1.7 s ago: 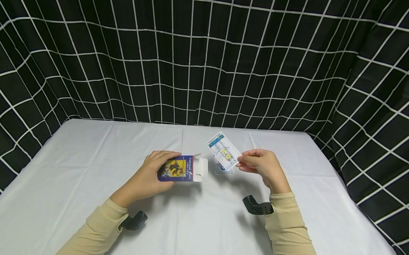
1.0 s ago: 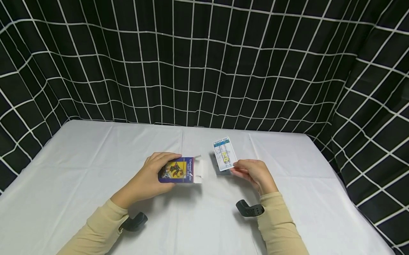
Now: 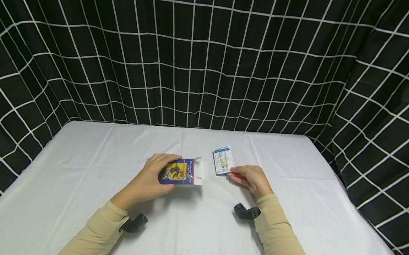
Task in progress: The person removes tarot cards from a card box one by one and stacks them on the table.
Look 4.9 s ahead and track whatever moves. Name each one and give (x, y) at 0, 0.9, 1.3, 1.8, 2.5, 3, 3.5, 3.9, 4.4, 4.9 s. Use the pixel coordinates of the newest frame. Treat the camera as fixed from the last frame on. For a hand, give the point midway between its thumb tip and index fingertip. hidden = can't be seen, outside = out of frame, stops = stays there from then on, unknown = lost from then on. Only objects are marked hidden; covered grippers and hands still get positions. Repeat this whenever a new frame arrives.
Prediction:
right hand: (238, 165) (238, 170) (238, 171) (239, 171) (235, 161) (223, 158) (217, 160) (213, 164) (208, 167) (209, 169)

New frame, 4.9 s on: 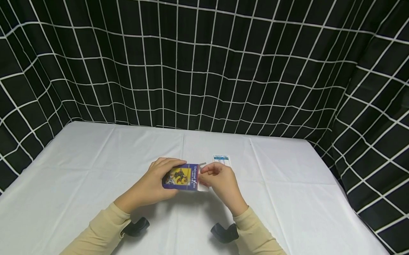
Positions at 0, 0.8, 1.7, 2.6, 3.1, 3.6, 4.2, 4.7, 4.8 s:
tarot card with red wings and blue-robed figure: hidden (202, 176) (206, 176) (210, 176) (212, 177) (213, 178) (218, 173) (221, 164) (221, 164)
right hand: (210, 171) (215, 166) (223, 164) (231, 163) (233, 165) (236, 168) (242, 166) (244, 164) (245, 163)

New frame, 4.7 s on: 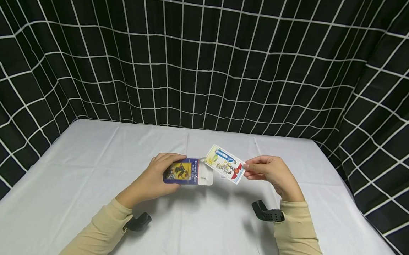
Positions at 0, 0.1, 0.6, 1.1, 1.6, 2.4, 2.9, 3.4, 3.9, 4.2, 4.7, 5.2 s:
tarot card with red wings and blue-robed figure: (225, 164) (226, 164) (230, 159) (232, 157) (231, 159) (229, 164) (229, 165) (228, 165) (228, 166) (227, 160) stops
right hand: (249, 163) (249, 163) (250, 162) (249, 164) (245, 167) (241, 171) (241, 174) (241, 174) (242, 175) (243, 170) (233, 161) (224, 163)

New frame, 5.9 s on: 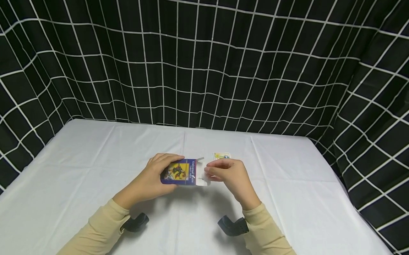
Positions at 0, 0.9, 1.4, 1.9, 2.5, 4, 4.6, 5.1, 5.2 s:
Hanged Man tarot card: hidden hidden (202, 176) (203, 174) (206, 172) (222, 167) (225, 161) (228, 157) (229, 155)
right hand: (215, 165) (211, 166) (212, 166) (217, 162) (225, 159) (245, 156) (248, 157) stops

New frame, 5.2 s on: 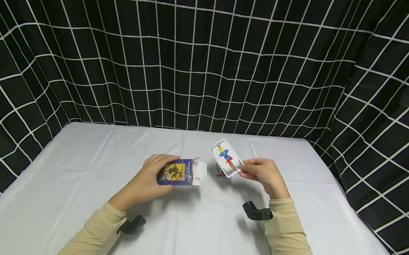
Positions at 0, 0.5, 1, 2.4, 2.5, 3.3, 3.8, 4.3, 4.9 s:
Hanged Man tarot card: (226, 157) (227, 159) (224, 163) (222, 167) (222, 167) (220, 160) stops
right hand: (246, 162) (241, 166) (237, 169) (238, 174) (237, 174) (231, 162) (221, 161) (215, 164) (211, 167)

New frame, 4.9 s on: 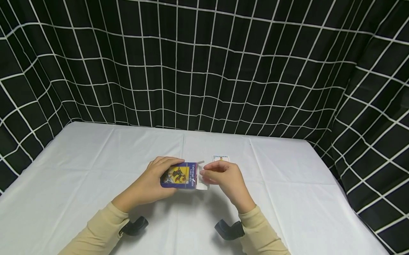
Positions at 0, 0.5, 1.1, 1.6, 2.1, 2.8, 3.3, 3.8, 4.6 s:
colorful tarot card with black flag: hidden hidden (201, 178) (202, 176) (204, 178) (210, 176) (214, 176) (219, 172) (225, 156)
right hand: (212, 167) (209, 169) (210, 169) (216, 166) (220, 164) (230, 163) (236, 162) (242, 161) (247, 158)

